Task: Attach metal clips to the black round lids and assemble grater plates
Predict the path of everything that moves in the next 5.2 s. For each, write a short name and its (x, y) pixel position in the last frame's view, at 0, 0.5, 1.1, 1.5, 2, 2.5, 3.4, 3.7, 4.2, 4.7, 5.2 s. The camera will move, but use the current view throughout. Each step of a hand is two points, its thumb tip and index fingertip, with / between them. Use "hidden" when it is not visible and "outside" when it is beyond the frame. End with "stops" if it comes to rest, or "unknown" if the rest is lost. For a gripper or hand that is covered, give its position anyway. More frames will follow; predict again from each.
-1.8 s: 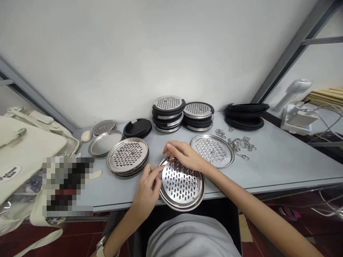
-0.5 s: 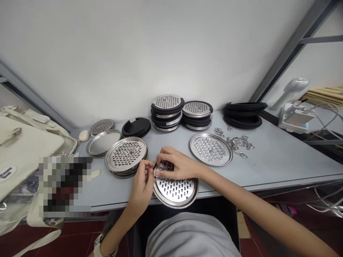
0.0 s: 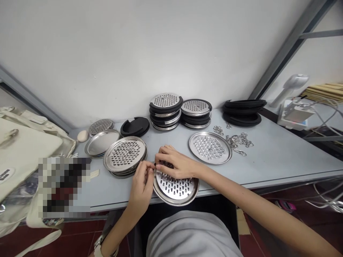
perforated round steel plate: (176, 181) (176, 182) (176, 180) (176, 179) (177, 179) (176, 178) (177, 174) (177, 173) (176, 171) (175, 170) (174, 169)
left hand: (152, 170)/(156, 171) (152, 170)/(156, 176) (153, 171)/(153, 170) (153, 172)/(150, 171) (154, 172)/(148, 174) (154, 171)/(149, 168) (157, 172)/(153, 179) (156, 172)/(154, 178) (156, 173)/(152, 179) (157, 172)/(152, 179) (156, 169)/(154, 176)
right hand: (158, 168)/(158, 167) (157, 170)/(159, 167) (159, 172)/(156, 172) (158, 175)/(156, 174) (158, 171)/(158, 174) (158, 173)/(156, 171) (160, 176)/(162, 171) (161, 174)/(158, 167) (162, 172)/(159, 166) stops

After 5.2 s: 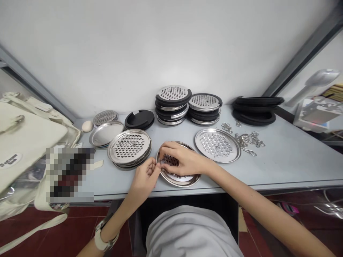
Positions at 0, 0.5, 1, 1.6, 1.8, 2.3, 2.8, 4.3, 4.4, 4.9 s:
perforated round steel plate: (217, 146) (217, 146) (217, 146) (217, 146) (217, 146) (217, 146) (217, 146) (203, 149) (201, 155) (185, 162)
left hand: (161, 163)/(158, 170) (160, 163)/(156, 172) (161, 165)/(155, 174) (161, 165)/(158, 173) (161, 166)/(157, 174) (161, 166)/(157, 174) (163, 165)/(157, 173) (159, 166)/(158, 161) (160, 167)/(155, 155) (158, 167)/(156, 174)
right hand: (165, 165)/(162, 161) (192, 156)/(185, 153) (188, 177)/(178, 158) (197, 161)/(188, 154) (198, 159)/(192, 155) (201, 161)/(191, 157) (200, 161)/(191, 157) (221, 176)/(216, 173) (221, 184)/(214, 181) (218, 157)/(214, 162)

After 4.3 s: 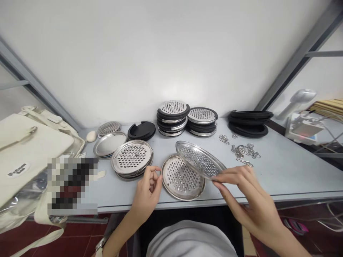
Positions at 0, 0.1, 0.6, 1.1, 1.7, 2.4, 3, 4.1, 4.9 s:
perforated round steel plate: (183, 176) (183, 176) (183, 176) (183, 176) (183, 176) (184, 178) (185, 177) (180, 164) (178, 163)
perforated round steel plate: (202, 161) (200, 166) (186, 173) (184, 173) (185, 175) (184, 174) (185, 174) (181, 161) (180, 161)
left hand: (161, 177)/(159, 172) (162, 178)/(157, 166) (160, 178)/(158, 185) (162, 174)/(158, 186) (165, 175)/(159, 181) (168, 179)/(163, 165) (170, 182)/(170, 167) (164, 178)/(171, 166) (162, 179)/(171, 166)
right hand: (219, 186)/(214, 183) (219, 194)/(213, 191) (215, 168)/(213, 173) (198, 160)/(195, 157) (197, 164)/(192, 158) (193, 203)/(192, 157) (195, 201)/(189, 163) (195, 176)/(190, 161) (196, 176)/(189, 160)

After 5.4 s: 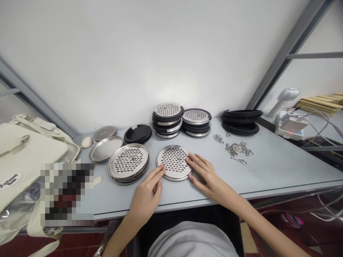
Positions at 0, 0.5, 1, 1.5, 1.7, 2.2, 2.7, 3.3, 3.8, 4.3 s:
black round lid: (138, 133) (138, 133) (138, 133) (138, 133) (138, 133) (138, 133) (136, 133) (150, 152) (167, 179) hidden
left hand: (160, 181)/(168, 168) (160, 181)/(167, 168) (160, 181)/(167, 168) (160, 181)/(168, 169) (160, 181)/(168, 168) (159, 182)/(167, 168) (159, 182)/(167, 168) (149, 187)/(160, 173) (157, 182)/(156, 184) unknown
right hand: (192, 176)/(185, 159) (191, 177)/(186, 158) (191, 176)/(186, 158) (196, 174)/(189, 160) (210, 156)/(204, 145) (205, 136)/(198, 133) (146, 139)/(142, 138) (169, 171)/(162, 167) (198, 160)/(198, 152) (179, 149)/(180, 150)

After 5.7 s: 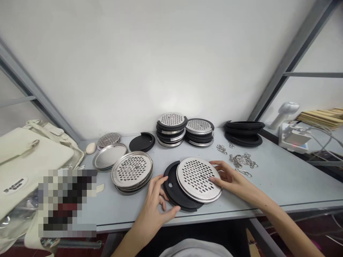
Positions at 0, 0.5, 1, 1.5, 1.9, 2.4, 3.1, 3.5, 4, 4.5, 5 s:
perforated round steel plate: (198, 183) (196, 188) (195, 186) (201, 188) (202, 187) (200, 189) stops
perforated round steel plate: (199, 178) (198, 184) (197, 183) (201, 184) (201, 182) (200, 185) (199, 184) stops
black round lid: (183, 186) (185, 187) (184, 186) (188, 188) (186, 188) (189, 192) stops
left hand: (174, 206)/(169, 179) (177, 208)/(164, 176) (178, 208)/(171, 183) (179, 210)/(176, 196) (180, 211)/(177, 200) (181, 215)/(179, 204) (182, 213)/(178, 202) (182, 213)/(182, 206) (182, 213)/(180, 207) (183, 215)/(178, 192) (181, 211)/(169, 179)
right hand: (212, 176)/(208, 163) (213, 205)/(205, 166) (211, 201)/(203, 167) (207, 178)/(202, 167) (207, 180)/(203, 170) (205, 181)/(200, 169) (204, 179)/(202, 169) (203, 179)/(202, 168) (207, 183)/(204, 164) (204, 182)/(203, 168) (224, 202)/(210, 170)

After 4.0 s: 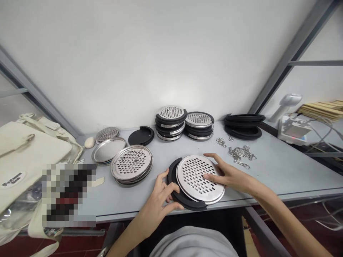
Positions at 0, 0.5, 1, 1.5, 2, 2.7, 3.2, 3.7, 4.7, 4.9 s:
perforated round steel plate: (200, 182) (198, 182) (199, 183) (198, 182) (196, 181) (195, 181) (194, 180) (194, 180) (192, 185) (190, 182)
perforated round steel plate: (200, 178) (199, 178) (199, 178) (198, 177) (196, 177) (195, 177) (194, 177) (194, 176) (192, 181) (190, 179)
left hand: (182, 203)/(180, 198) (183, 205)/(178, 184) (180, 202)/(169, 172) (181, 201)/(171, 171) (182, 200)/(170, 172) (181, 199)/(170, 173) (181, 199)/(170, 173) (182, 198)/(170, 174) (177, 204)/(166, 167) (175, 202)/(166, 166)
right hand: (206, 175)/(203, 157) (203, 174)/(202, 161) (223, 192)/(210, 163) (218, 191)/(208, 164) (216, 191)/(208, 167) (215, 191)/(208, 167) (214, 191)/(206, 167) (213, 191)/(208, 169) (214, 188)/(196, 159) (213, 187)/(195, 160)

